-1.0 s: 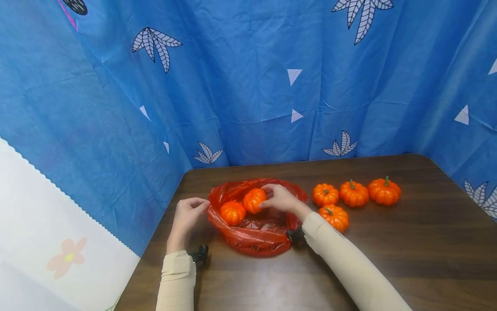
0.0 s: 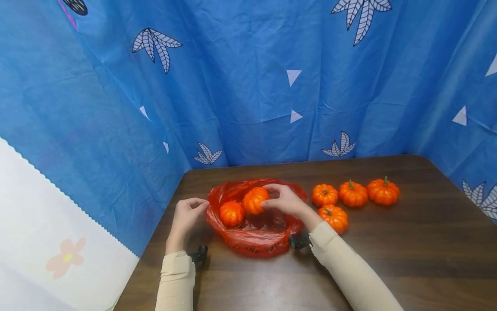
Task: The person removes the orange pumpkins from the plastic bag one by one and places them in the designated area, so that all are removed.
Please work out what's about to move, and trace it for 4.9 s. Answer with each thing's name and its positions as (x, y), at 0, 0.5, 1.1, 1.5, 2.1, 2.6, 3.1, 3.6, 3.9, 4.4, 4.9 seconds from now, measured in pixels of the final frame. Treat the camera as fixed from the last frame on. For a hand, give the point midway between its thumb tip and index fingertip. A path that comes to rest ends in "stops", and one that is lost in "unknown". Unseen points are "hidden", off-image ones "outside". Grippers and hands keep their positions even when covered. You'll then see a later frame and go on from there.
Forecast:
small orange pumpkin: (256, 200) (261, 201) (265, 197) (270, 192) (280, 191) (291, 187) (298, 186) (308, 185) (313, 182) (315, 183) (319, 184)
right hand: (261, 197) (267, 196) (273, 193) (279, 188) (289, 184) (299, 179) (307, 179) (315, 176) (320, 173) stops

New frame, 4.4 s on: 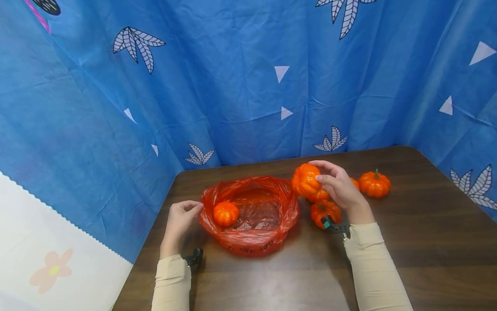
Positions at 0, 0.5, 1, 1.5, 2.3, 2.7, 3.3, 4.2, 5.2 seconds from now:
small orange pumpkin: (307, 181) (311, 181) (315, 180) (322, 178) (331, 185) (332, 190) (336, 198) (351, 199) (357, 210)
right hand: (313, 170) (314, 170) (318, 168) (325, 168) (332, 178) (331, 183) (335, 192) (349, 195) (352, 209)

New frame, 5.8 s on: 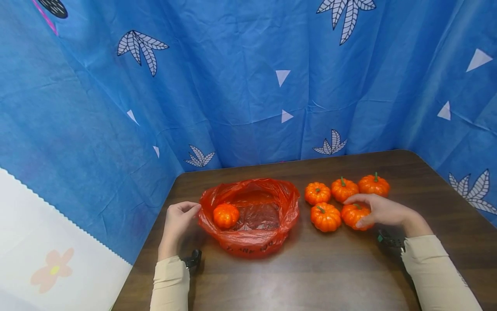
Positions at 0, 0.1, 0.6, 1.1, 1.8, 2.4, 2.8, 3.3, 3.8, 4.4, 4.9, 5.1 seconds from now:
right hand: (352, 216) (352, 216) (352, 216) (353, 206) (332, 203) (288, 202) (261, 201) (245, 202) (239, 205) (234, 210) (232, 213) (231, 214)

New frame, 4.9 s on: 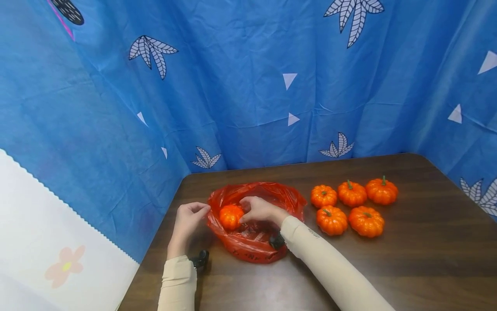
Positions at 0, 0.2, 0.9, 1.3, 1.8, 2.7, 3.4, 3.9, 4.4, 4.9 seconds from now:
small orange pumpkin: (231, 217) (232, 217) (231, 217) (232, 217) (232, 217) (233, 215) (234, 218) (240, 216) (245, 215) (250, 217)
right hand: (238, 214) (237, 215) (236, 219) (236, 218) (237, 219) (239, 216) (241, 217) (246, 215) (252, 213) (257, 215)

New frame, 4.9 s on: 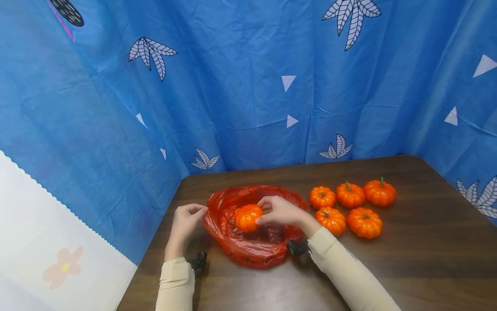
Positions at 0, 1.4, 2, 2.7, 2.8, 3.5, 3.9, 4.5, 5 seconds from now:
small orange pumpkin: (249, 219) (260, 213) (268, 209) (275, 205) (277, 204) (288, 200) (293, 198) (305, 195) (314, 194)
right hand: (256, 216) (266, 210) (274, 205) (280, 200) (282, 199) (292, 194) (297, 192) (310, 188) (318, 187)

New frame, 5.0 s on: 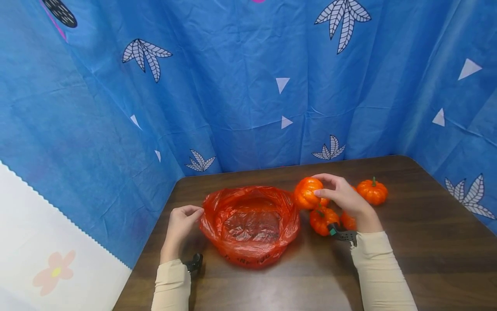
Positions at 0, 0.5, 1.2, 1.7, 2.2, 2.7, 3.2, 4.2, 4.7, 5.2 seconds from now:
small orange pumpkin: (309, 194) (322, 190) (331, 189) (335, 191) (339, 191) (347, 191) (354, 193) (367, 200) (382, 204) (388, 208)
right hand: (313, 186) (325, 182) (333, 181) (336, 182) (341, 185) (348, 183) (354, 183) (363, 189) (378, 194) (386, 198)

